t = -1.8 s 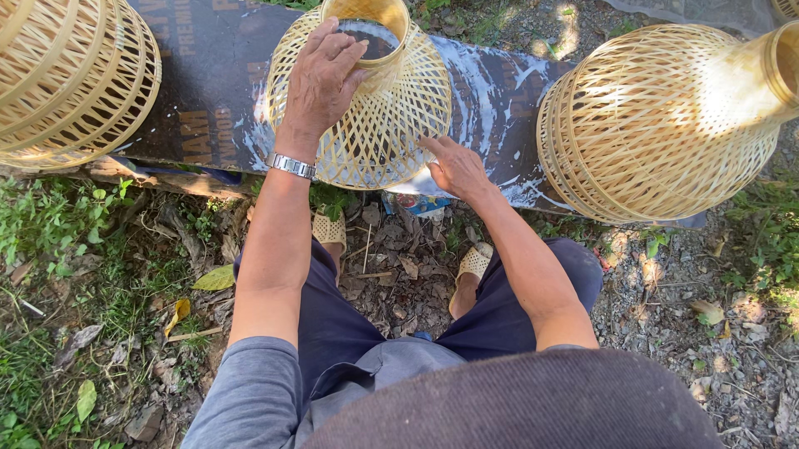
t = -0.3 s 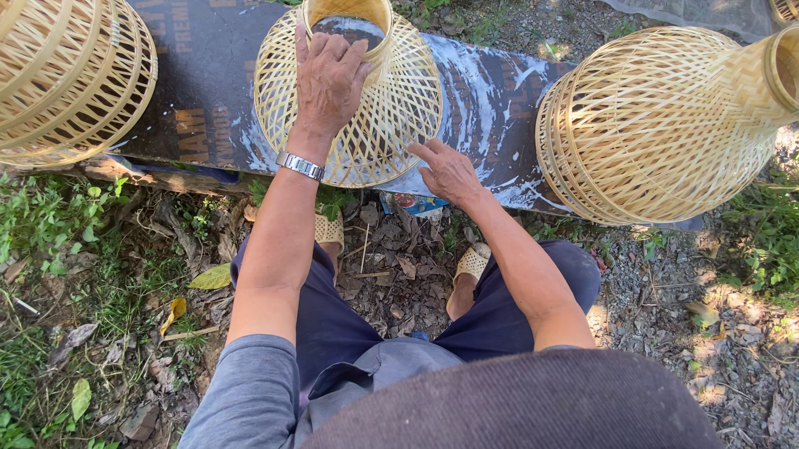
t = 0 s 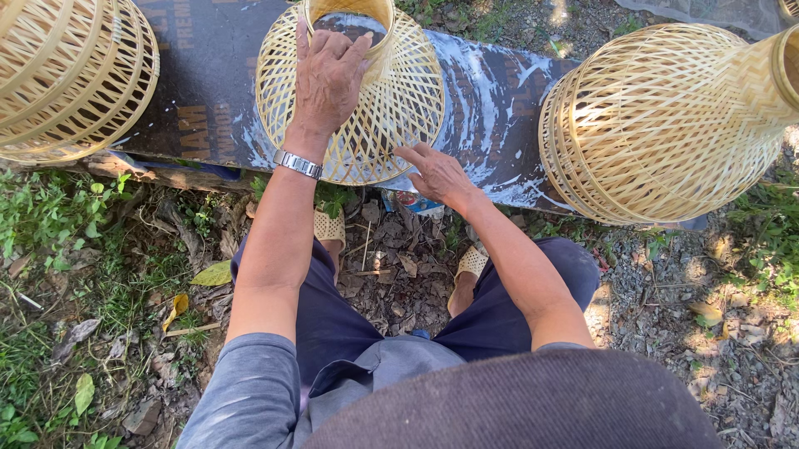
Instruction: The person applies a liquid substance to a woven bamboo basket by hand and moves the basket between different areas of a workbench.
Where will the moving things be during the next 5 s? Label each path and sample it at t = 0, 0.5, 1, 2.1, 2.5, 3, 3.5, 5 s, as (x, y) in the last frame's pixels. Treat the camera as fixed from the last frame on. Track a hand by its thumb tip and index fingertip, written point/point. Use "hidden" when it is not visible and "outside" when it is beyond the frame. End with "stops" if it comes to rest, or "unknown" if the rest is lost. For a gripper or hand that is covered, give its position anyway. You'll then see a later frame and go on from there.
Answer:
woven bamboo basket with narrow neck: (351, 85) (351, 84) (342, 83) (337, 82) (334, 86) (334, 86) (334, 85) (326, 86)
left hand: (362, 63)/(370, 35) (360, 62)/(370, 35) (364, 59)/(362, 33) (354, 57)/(352, 36) (361, 61)/(362, 26) (356, 62)/(361, 32) (357, 61)/(360, 31) (341, 70)/(340, 46)
right hand: (412, 176)/(397, 151) (411, 177)/(395, 151) (415, 174)/(402, 146) (412, 170)/(395, 147) (403, 174)/(393, 152) (397, 178)/(383, 152) (398, 182)/(383, 155) (396, 173)/(381, 150)

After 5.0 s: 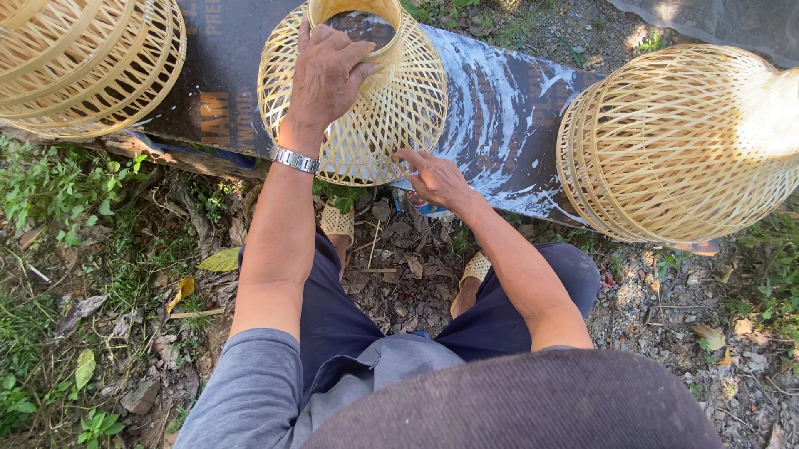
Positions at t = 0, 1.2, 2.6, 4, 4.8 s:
woven bamboo basket with narrow neck: (353, 85) (353, 82) (353, 35) (373, 76) (358, 84)
left hand: (370, 70)/(371, 47) (371, 65)/(366, 57) outside (392, 46)/(387, 42) (278, 4)/outside
right hand: (413, 176)/(399, 152) (424, 171)/(413, 143) (446, 133)/(459, 92) (410, 174)/(409, 151) (489, 139)/(501, 113)

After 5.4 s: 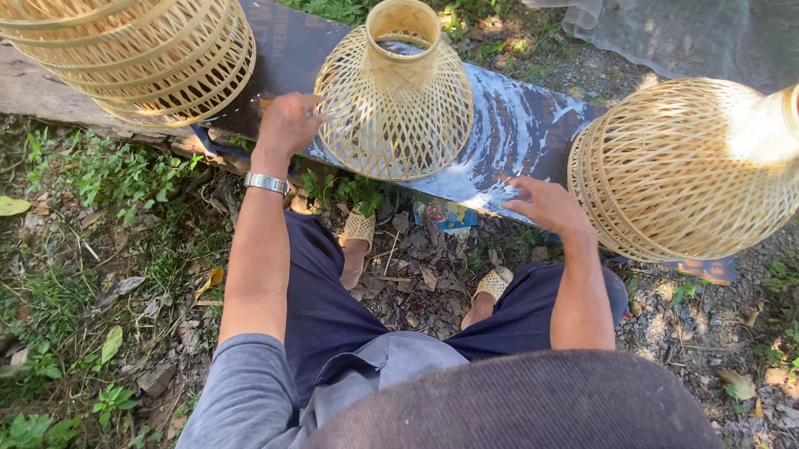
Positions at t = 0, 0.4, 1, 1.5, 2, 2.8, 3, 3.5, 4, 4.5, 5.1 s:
woven bamboo basket with narrow neck: (395, 95) (395, 95) (393, 87) (390, 86) (393, 86) (391, 80) (390, 79) (389, 84) (385, 84) (387, 85) (395, 92)
left hand: (328, 115)/(318, 102) (378, 100)/(369, 59) (392, 61)/(415, 38) (437, 32)/outside (439, 35)/outside (437, 37)/outside (438, 38)/outside (442, 40)/outside (440, 42)/outside (448, 40)/outside (362, 83)/(353, 53)
right hand: (506, 206)/(509, 183) (493, 217)/(499, 192) (440, 184)/(442, 160) (385, 143)/(391, 119) (376, 133)/(388, 102) (363, 123)/(383, 98) (382, 109)/(392, 91) (457, 20)/(449, 21) (459, 31)/(446, 52) (414, 108)/(428, 87) (500, 199)/(505, 176)

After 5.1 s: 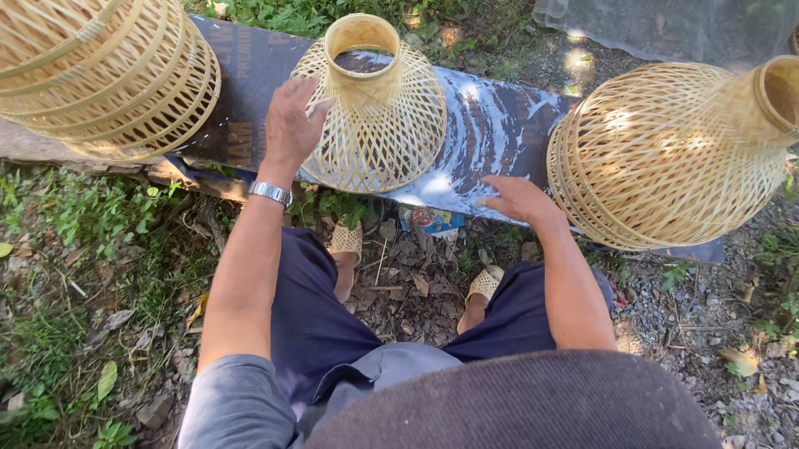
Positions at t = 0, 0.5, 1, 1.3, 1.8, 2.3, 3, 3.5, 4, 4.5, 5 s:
woven bamboo basket with narrow neck: (367, 106) (367, 106) (366, 106) (367, 103) (365, 104) (362, 102) (369, 104) (369, 107) (369, 105) (372, 102) (382, 97)
left hand: (329, 103)/(317, 75) (326, 166)/(322, 154) (333, 183)/(344, 165) (332, 185)/(346, 164) (324, 165)/(318, 156) (319, 154)/(309, 155) (297, 141)/(291, 139) (296, 129)/(289, 127) (297, 128)/(294, 128) (318, 90)/(295, 64) (383, 81)/(383, 78)
right hand: (483, 203)/(486, 179) (440, 215)/(434, 189) (366, 194)/(359, 165) (368, 195)/(359, 167) (365, 201)/(356, 169) (363, 203)/(352, 168) (374, 224)/(366, 193) (448, 233)/(443, 205) (443, 235)/(438, 208) (447, 231)/(439, 204) (446, 204)/(449, 193)

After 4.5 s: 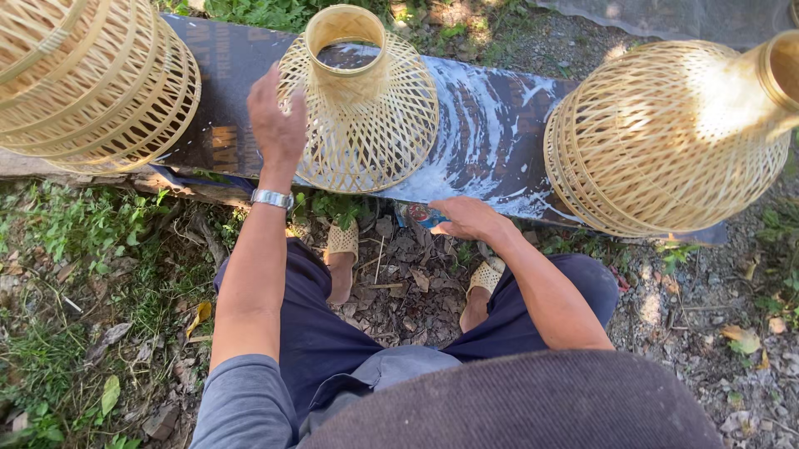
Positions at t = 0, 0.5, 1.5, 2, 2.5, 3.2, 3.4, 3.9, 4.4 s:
left hand: (299, 94)/(274, 68) (366, 81)/(366, 77) (368, 87)/(370, 74) (362, 84)/(364, 77) (336, 78)/(343, 76) (347, 88)/(348, 54) (363, 166)/(318, 103) (362, 175)/(316, 132) (360, 175)/(318, 131)
right hand: (440, 230)/(431, 203) (438, 202)/(441, 190) (410, 171)/(408, 177) (427, 180)/(428, 180) (395, 165)/(397, 174) (395, 163)/(394, 171) (393, 161)/(394, 171) (393, 161)/(394, 170) (386, 166)/(388, 174)

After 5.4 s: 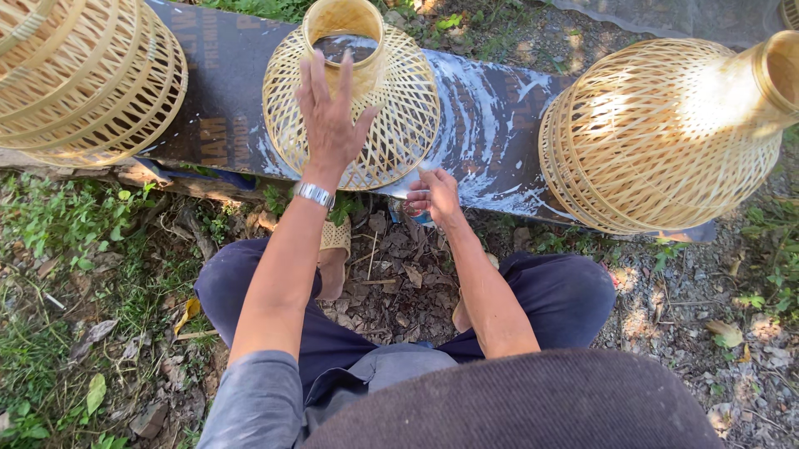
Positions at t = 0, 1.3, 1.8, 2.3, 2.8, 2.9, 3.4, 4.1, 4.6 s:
woven bamboo basket with narrow neck: (351, 97) (364, 92) (366, 70) (329, 88) (324, 101) (338, 110) (391, 133) (414, 131) (409, 136)
left hand: (378, 110)/(344, 63) (369, 75)/(364, 59) (305, 34)/(302, 27) (224, 28)/(215, 7) (232, 25)/(226, 20) (253, 38)/(248, 25) (337, 52)/(333, 27) (405, 29)/(401, 22) (424, 39)/(426, 26)
right hand: (422, 170)/(421, 177) (418, 200)/(423, 193) (472, 242)/(476, 220) (479, 185)/(497, 151) (477, 172)/(483, 145) (484, 151)/(502, 117) (502, 182)/(483, 176) (473, 216)/(473, 202) (469, 217)/(476, 206)

